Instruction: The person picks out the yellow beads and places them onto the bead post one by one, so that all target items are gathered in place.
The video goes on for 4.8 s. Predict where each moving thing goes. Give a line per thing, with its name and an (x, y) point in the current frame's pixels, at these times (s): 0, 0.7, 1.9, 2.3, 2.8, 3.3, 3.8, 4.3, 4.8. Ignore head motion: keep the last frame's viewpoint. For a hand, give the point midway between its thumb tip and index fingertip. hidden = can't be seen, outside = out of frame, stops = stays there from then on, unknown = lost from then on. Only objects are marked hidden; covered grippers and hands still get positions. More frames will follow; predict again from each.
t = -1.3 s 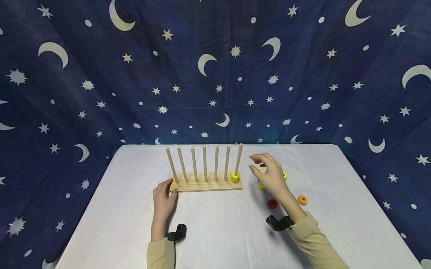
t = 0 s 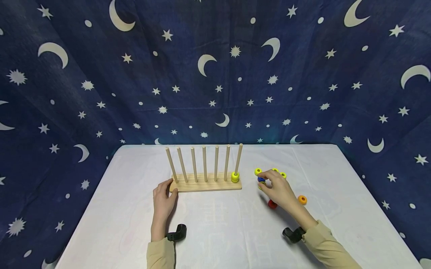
yellow bead: (261, 186) (261, 186) (262, 187) (262, 187) (262, 186) (263, 186) (262, 183) (262, 180) (264, 176)

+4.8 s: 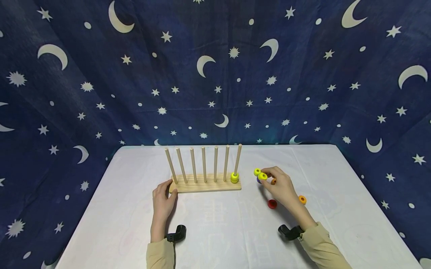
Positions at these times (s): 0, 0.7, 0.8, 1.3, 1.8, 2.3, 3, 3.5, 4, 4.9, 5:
yellow bead: (263, 176) (264, 172) (264, 171) (262, 166) (261, 162) (258, 158) (254, 153) (251, 150) (248, 147) (243, 143) (242, 143)
right hand: (263, 177) (264, 172) (264, 171) (263, 167) (261, 162) (259, 158) (254, 153) (252, 150) (248, 147) (243, 143) (242, 143)

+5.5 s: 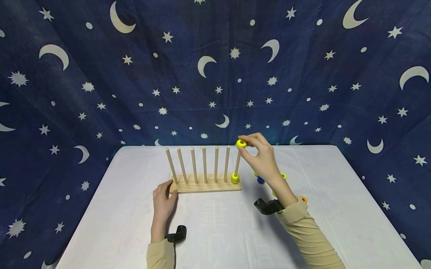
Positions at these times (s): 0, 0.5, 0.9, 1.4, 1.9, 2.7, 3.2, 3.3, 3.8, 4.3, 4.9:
yellow bead: (241, 144) (241, 146) (241, 146) (240, 147) (235, 173) stops
right hand: (241, 143) (240, 145) (240, 146) (240, 146) (243, 147) (252, 155) (260, 164) (261, 166) (265, 175) (267, 181) (270, 185)

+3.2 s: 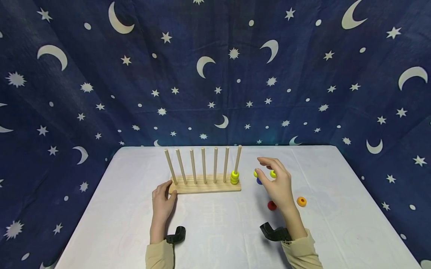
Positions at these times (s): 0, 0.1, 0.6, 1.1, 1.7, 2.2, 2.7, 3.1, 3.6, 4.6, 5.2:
right hand: (259, 165) (260, 167) (264, 176) (266, 181) (269, 186) (275, 188) (276, 190) (277, 191) (277, 192) (274, 189) (273, 187)

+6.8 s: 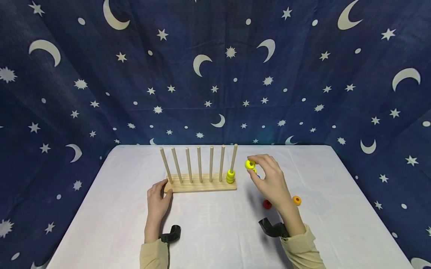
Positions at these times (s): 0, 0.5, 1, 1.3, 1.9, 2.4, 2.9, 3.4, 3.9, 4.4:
yellow bead: (251, 164) (246, 159) (242, 152) (240, 149) (238, 145) (236, 143) (236, 145) (236, 146) (236, 147) (232, 170)
right hand: (250, 165) (246, 159) (241, 153) (240, 150) (237, 145) (236, 143) (236, 144) (235, 146) stops

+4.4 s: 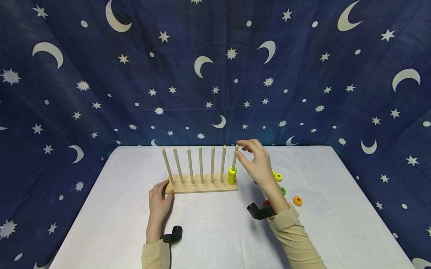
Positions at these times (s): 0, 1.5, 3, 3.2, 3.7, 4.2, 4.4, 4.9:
right hand: (238, 148) (258, 162) (279, 174) (280, 175) stops

